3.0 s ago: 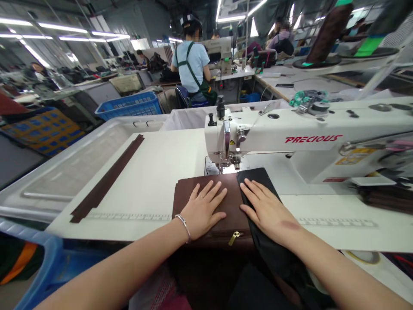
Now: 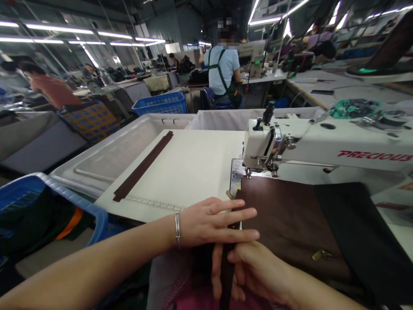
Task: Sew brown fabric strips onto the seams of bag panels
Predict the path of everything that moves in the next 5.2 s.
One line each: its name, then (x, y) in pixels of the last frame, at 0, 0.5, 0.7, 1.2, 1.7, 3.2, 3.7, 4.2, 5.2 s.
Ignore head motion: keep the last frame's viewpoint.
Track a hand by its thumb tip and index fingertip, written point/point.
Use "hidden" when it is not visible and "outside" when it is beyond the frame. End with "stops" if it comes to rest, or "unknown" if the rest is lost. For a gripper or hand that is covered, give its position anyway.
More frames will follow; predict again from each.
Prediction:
brown bag panel with zippers and black lining: (307, 237) (309, 234) (309, 235) (302, 229) (304, 228) hidden (303, 233) (312, 260) (312, 259)
brown fabric strip: (228, 258) (244, 232) (248, 230) (251, 225) (251, 226) (242, 237) (236, 239) (249, 265) (246, 216)
left hand: (227, 235)/(249, 233) (248, 208)/(255, 196) (248, 207)/(258, 200) (247, 203)/(253, 195) (246, 201)/(253, 192) (224, 261)/(231, 265) (247, 255)/(246, 261) outside (251, 229)/(255, 230)
right hand: (229, 259)/(212, 272) (260, 201)/(256, 185) (263, 210)/(257, 190) (263, 208)/(256, 189) (263, 205)/(258, 186) unknown

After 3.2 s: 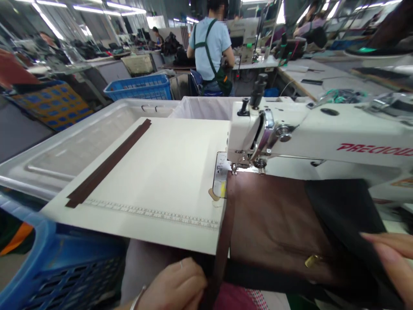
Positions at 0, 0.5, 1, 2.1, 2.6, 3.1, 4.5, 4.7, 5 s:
brown bag panel with zippers and black lining: hidden (288, 230) (297, 265) (299, 270) (299, 263) (293, 247) (269, 222) (269, 229) (244, 239)
brown fabric strip: (224, 241) (219, 240) (228, 278) (227, 220) (232, 263) (234, 244) (232, 213) (231, 210) (231, 189)
left hand: (201, 273)/(210, 276) (230, 257)/(229, 261) outside (232, 236)/(238, 234) (228, 261)/(240, 245) (228, 237)/(239, 225) (168, 276)/(167, 250) (182, 266)/(182, 246) (146, 221)/(152, 223)

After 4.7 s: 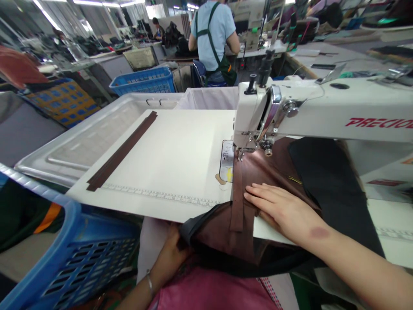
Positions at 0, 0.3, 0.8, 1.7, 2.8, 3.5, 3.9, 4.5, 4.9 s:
brown bag panel with zippers and black lining: (274, 211) (250, 218) (248, 195) (249, 202) (251, 202) (248, 187) (246, 177) (243, 183) (242, 184)
brown fabric strip: (237, 194) (237, 174) (236, 179) (239, 193) (239, 196) (239, 177) (238, 170) (241, 162) (238, 163)
left hand: (192, 244)/(191, 228) (160, 201)/(165, 204) (230, 155)/(232, 144) (233, 211)/(245, 192) (239, 208)/(242, 201) (235, 186)/(241, 181) (236, 175)/(240, 172) (235, 167)/(232, 169) (235, 169)/(235, 168)
right hand: (261, 206)/(246, 197) (264, 209)/(247, 198) (253, 209)/(237, 191) (246, 210)/(237, 199) (254, 217)/(245, 212) (251, 193)/(245, 190) (252, 178)/(246, 177) (244, 172)/(244, 170) (246, 169)/(244, 167)

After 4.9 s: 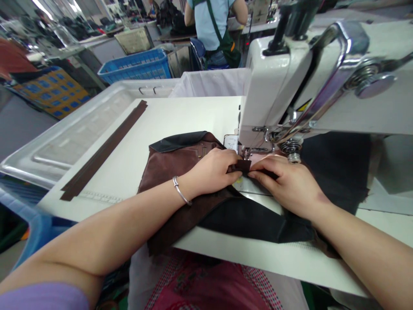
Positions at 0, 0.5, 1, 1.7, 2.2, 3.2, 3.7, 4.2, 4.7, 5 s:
brown bag panel with zippers and black lining: (248, 194) (248, 195) (249, 195) (251, 195) (253, 193) (251, 193) (247, 187) stops
brown fabric strip: (243, 165) (242, 168) (240, 159) (242, 173) (246, 162) (245, 181) (244, 177) stops
left hand: (239, 174)/(240, 172) (243, 175)/(246, 168) (248, 162)/(237, 171) (244, 177)/(238, 176) (250, 165)/(234, 176) (241, 189)/(244, 183) (240, 179)/(244, 175) stops
right hand: (254, 174)/(251, 171) (254, 174)/(253, 172) (251, 180)/(245, 178) (254, 191)/(247, 190) (257, 195)/(246, 190) (259, 195)/(245, 184) (258, 187)/(245, 176) stops

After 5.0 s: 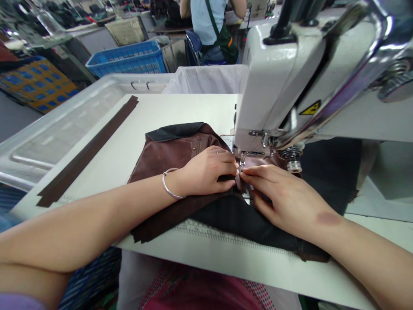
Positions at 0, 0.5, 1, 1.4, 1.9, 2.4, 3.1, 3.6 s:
brown bag panel with zippers and black lining: (242, 191) (241, 187) (239, 184) (240, 177) (234, 176) (222, 201) (221, 195) (220, 195)
brown fabric strip: (239, 179) (237, 169) (235, 166) (236, 160) (234, 162) (243, 172) (245, 170) (245, 169)
left hand: (235, 180)/(238, 177) (230, 171)/(235, 173) (226, 170)/(233, 172) (230, 151)/(232, 150) (224, 153)/(235, 155) (237, 190)/(241, 173) (234, 184)/(245, 172) (235, 178)/(244, 169)
right hand: (255, 190)/(242, 178) (246, 182)/(242, 174) (242, 180)/(240, 167) (246, 175)/(245, 178) (250, 175)/(244, 177) (264, 174)/(251, 173) (260, 173)/(251, 171) (261, 170)/(248, 166)

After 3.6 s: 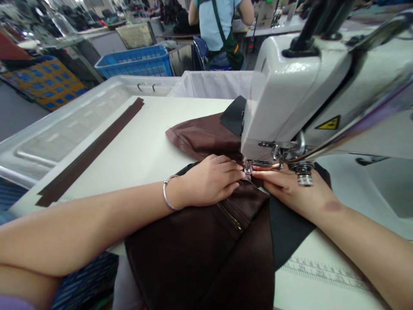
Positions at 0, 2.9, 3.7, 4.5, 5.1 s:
brown bag panel with zippers and black lining: (223, 202) (261, 247) (265, 244) (273, 239) (260, 247)
brown fabric strip: (248, 177) (242, 234) (245, 240) (151, 242) (240, 242)
left hand: (239, 187)/(248, 177) (253, 221)/(250, 219) (243, 212)/(264, 207) (240, 194)/(241, 191) (244, 217)/(252, 204)

